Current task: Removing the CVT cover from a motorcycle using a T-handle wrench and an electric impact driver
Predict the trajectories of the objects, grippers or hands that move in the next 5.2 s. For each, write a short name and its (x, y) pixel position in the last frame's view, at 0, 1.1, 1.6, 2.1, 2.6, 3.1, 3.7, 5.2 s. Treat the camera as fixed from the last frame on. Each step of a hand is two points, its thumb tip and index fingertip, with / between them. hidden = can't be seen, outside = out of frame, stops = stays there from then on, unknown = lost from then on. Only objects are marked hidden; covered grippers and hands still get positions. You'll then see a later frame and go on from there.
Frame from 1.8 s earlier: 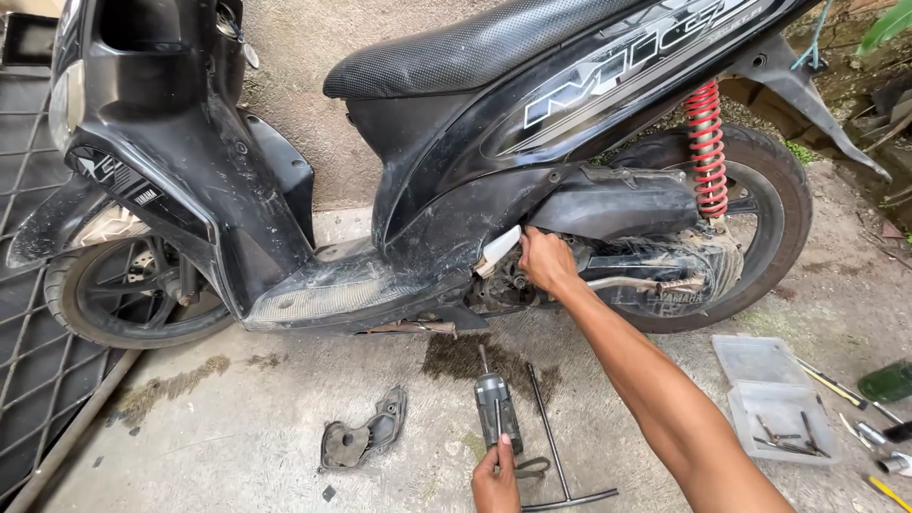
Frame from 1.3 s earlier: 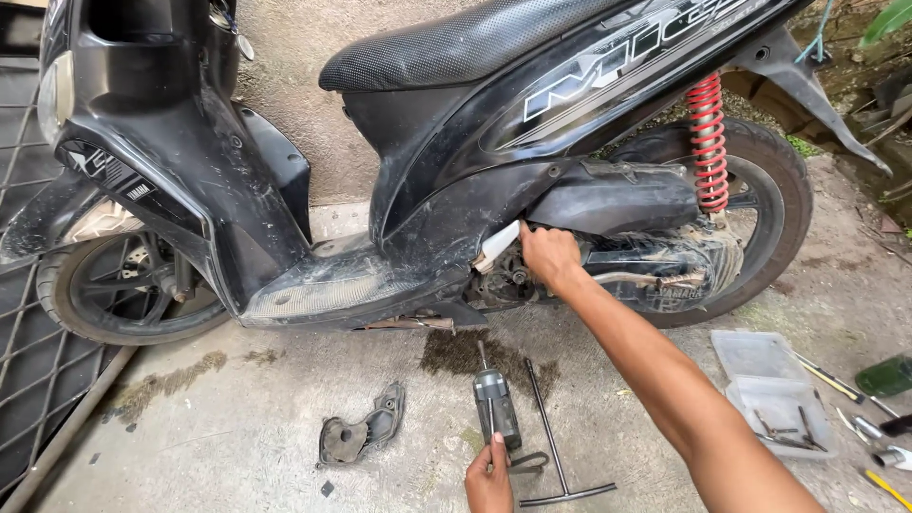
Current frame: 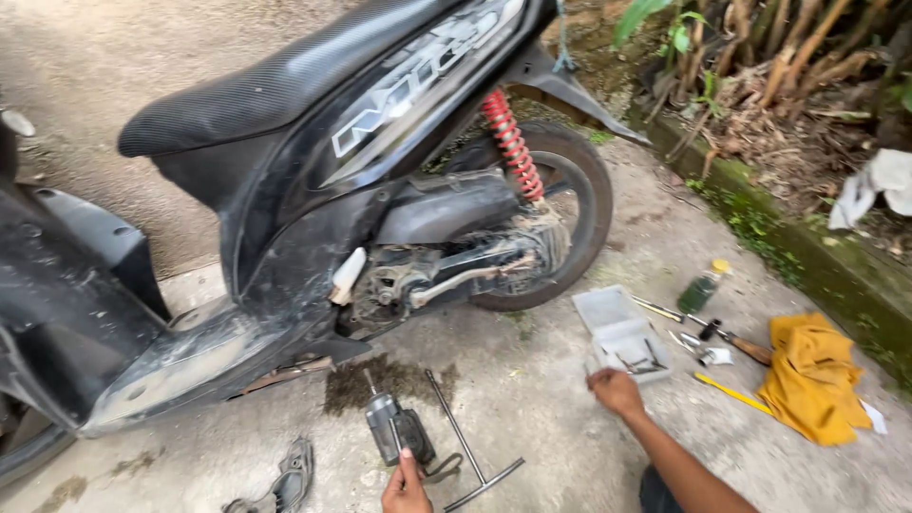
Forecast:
steel T-handle wrench: (399, 445) (477, 446) (598, 360) (613, 324) (619, 289) (588, 366) (531, 389) (509, 442)
left hand: (405, 455)/(425, 475) (484, 433)/(487, 460) (604, 404)/(595, 386) (557, 358)/(557, 358) (569, 288)/(569, 294) (582, 344)/(591, 350) (522, 370)/(531, 370) (507, 428)/(514, 434)
right hand: (591, 381)/(591, 386) (516, 473)/(525, 482) (588, 369)/(571, 366) (611, 318)/(604, 305) (628, 299)/(618, 290) (559, 221)/(573, 229) (610, 283)/(611, 280) (555, 284)/(546, 288)

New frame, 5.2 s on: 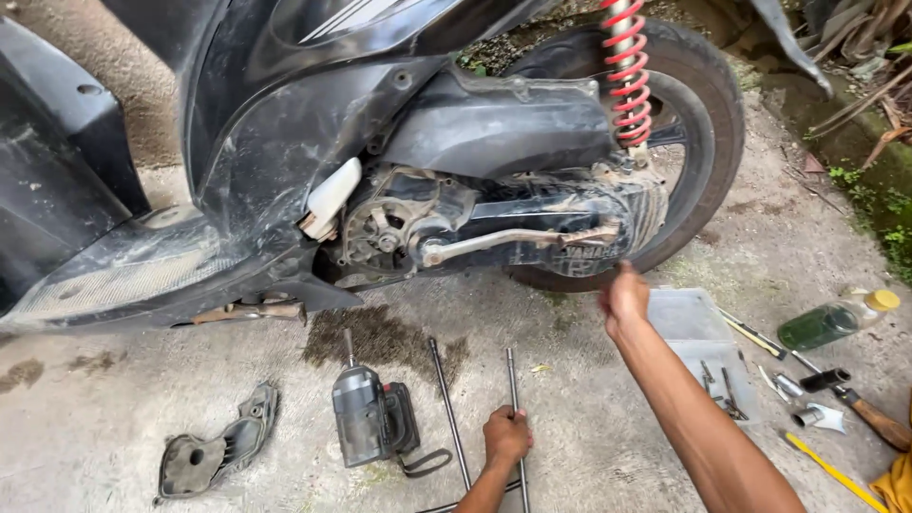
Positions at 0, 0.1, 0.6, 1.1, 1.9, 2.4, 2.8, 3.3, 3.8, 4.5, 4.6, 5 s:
steel T-handle wrench: (517, 430) (518, 434) (498, 412) stops
left hand: (519, 414)/(525, 422) (522, 420)/(516, 421) (498, 383)/(484, 401) (422, 246)/(437, 266) (427, 250)/(440, 252) (430, 249)/(445, 264) (436, 254)/(447, 265) (429, 254)/(442, 267) (433, 251)/(446, 264) (436, 251)/(446, 267) (437, 247)/(451, 266) (474, 292)/(466, 281)
right hand: (627, 263)/(613, 266) (651, 238)/(677, 232) (550, 253)/(556, 267) (557, 272)/(579, 304) (556, 307)/(570, 339) (661, 208)/(683, 210) (699, 190)/(635, 196) (675, 187)/(629, 197) (679, 183)/(632, 194) (677, 197)/(634, 206) (675, 230)/(647, 233) (858, 417)/(845, 397)

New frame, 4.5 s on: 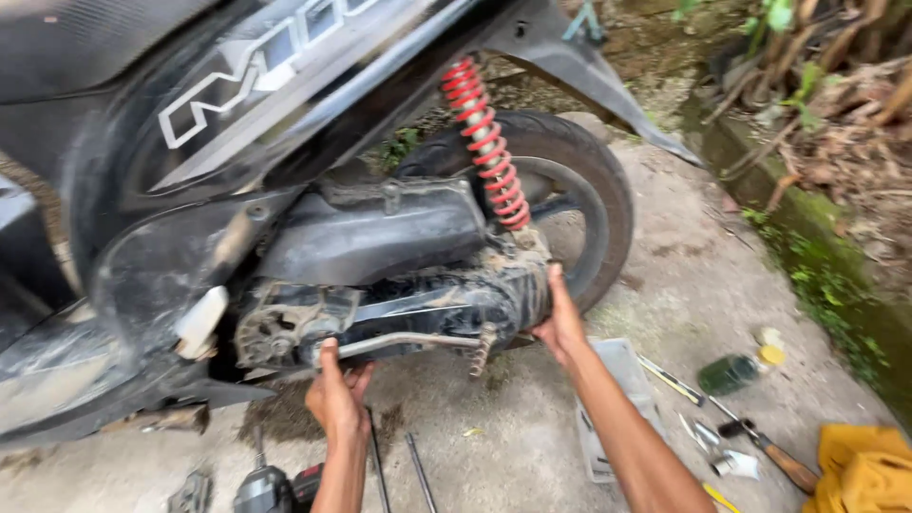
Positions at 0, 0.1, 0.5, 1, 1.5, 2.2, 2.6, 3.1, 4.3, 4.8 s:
wooden-handled screwdriver: (762, 442) (762, 442) (762, 442) (810, 446) (622, 238) (587, 205) (591, 216) (584, 206) (676, 295) (777, 469)
left hand: (326, 347)/(343, 357) (327, 343)/(349, 355) (366, 385)/(372, 362) (430, 364)/(460, 347) (434, 306)/(450, 314) (433, 302)/(442, 316) (431, 304)/(443, 316) (435, 301)/(446, 312) (426, 309)/(439, 320) (422, 313)/(433, 321)
right hand: (557, 271)/(530, 272) (564, 298)/(545, 298) (755, 462)/(743, 441) (794, 454)/(809, 436) (628, 245)/(623, 224) (588, 214)/(588, 197) (610, 224)/(621, 219) (607, 202)/(609, 203) (682, 306)/(684, 287) (784, 482)/(778, 473)

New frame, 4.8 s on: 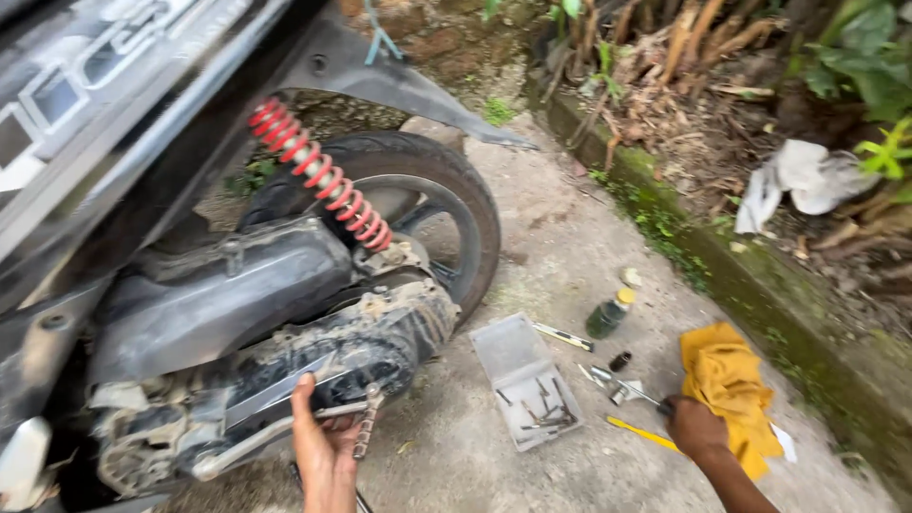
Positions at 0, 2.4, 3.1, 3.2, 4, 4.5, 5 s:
black CVT cover with kick-start lever: (292, 382) outside outside outside outside outside outside
left hand: (303, 385)/(320, 387) outside outside outside outside outside outside
right hand: (674, 419)/(669, 411) outside outside outside outside outside outside

